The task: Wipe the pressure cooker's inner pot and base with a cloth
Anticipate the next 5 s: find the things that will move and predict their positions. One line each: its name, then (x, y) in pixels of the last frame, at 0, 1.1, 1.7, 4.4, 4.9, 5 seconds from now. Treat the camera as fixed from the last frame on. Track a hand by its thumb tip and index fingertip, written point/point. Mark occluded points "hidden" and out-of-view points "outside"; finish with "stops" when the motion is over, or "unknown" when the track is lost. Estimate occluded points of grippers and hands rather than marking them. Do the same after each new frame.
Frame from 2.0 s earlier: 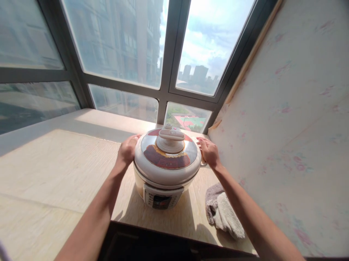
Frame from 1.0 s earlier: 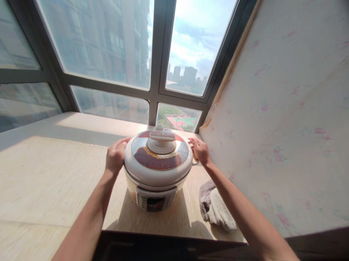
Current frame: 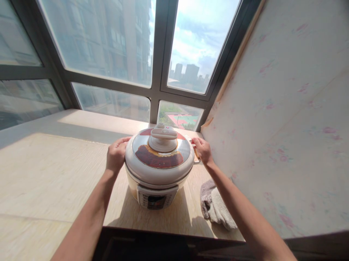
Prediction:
cream and gold pressure cooker: (158, 175) (158, 175) (158, 174) (206, 181) stops
white and reddish cooker lid: (160, 151) (160, 151) (160, 151) (212, 161) (214, 160) (216, 160)
left hand: (129, 144)/(133, 140) (127, 145)/(132, 141) (127, 145)/(132, 141) (176, 154)/(181, 161) (181, 151)/(187, 156) (180, 151)/(188, 153)
right hand: (193, 137)/(189, 142) (200, 147)/(197, 149) (200, 147)/(197, 149) unknown

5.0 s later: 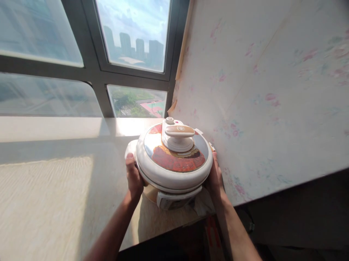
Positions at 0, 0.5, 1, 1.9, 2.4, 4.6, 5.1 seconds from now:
left hand: (129, 153)/(145, 150) (126, 173)/(134, 170) (98, 193)/(109, 190) (104, 197)/(111, 193) (103, 197)/(110, 194) (108, 207)/(114, 199) unknown
right hand: (214, 154)/(204, 148) (161, 226)/(155, 220) (106, 190)/(103, 191) (110, 198)/(105, 196) (108, 200)/(104, 197) (110, 201)/(106, 212) (106, 202)/(104, 211)

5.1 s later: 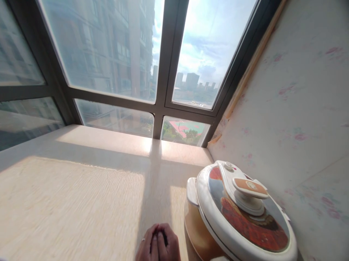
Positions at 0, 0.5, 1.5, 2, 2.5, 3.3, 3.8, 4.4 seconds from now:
right hand: (157, 230)/(153, 239) (158, 231)/(154, 237) (158, 234)/(153, 231) (158, 235)/(153, 231) (158, 234)/(153, 230) (159, 235)/(155, 232) outside outside

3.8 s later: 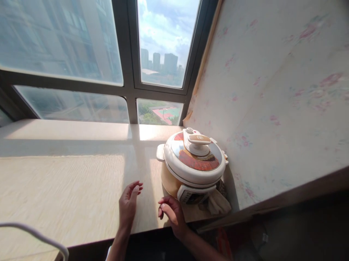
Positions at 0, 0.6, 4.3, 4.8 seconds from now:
cream and gold pressure cooker: (191, 171) (191, 171) (12, 198) (8, 197)
white and reddish cooker lid: (195, 154) (195, 154) outside outside
left hand: (138, 184)/(139, 182) (159, 155)/(153, 149) outside unknown
right hand: (160, 203)/(158, 204) (232, 174)/(226, 170) (76, 178)/(54, 162) (75, 177)/(57, 162)

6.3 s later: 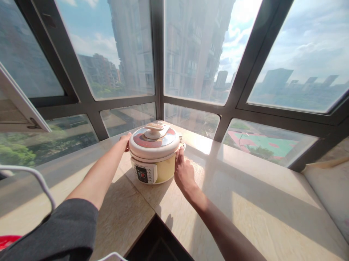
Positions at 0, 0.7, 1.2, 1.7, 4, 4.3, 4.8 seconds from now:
cream and gold pressure cooker: (154, 158) (154, 158) (155, 157) (155, 157) (147, 168) stops
white and reddish cooker lid: (154, 138) (154, 138) (155, 137) (154, 138) (149, 144) stops
right hand: (182, 166)/(177, 150) (182, 166)/(176, 151) (182, 167)/(176, 150) (182, 167)/(177, 151) (183, 150)/(178, 160) (182, 150)/(177, 162) (181, 150)/(177, 158)

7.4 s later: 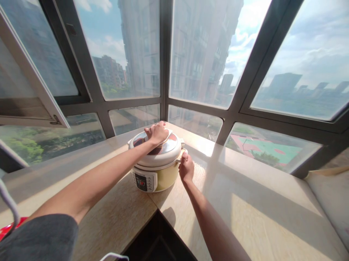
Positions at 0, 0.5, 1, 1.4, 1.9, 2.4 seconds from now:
left hand: (166, 130)/(166, 126) (169, 131)/(167, 130) (166, 134)/(169, 132) (166, 134)/(168, 134) stops

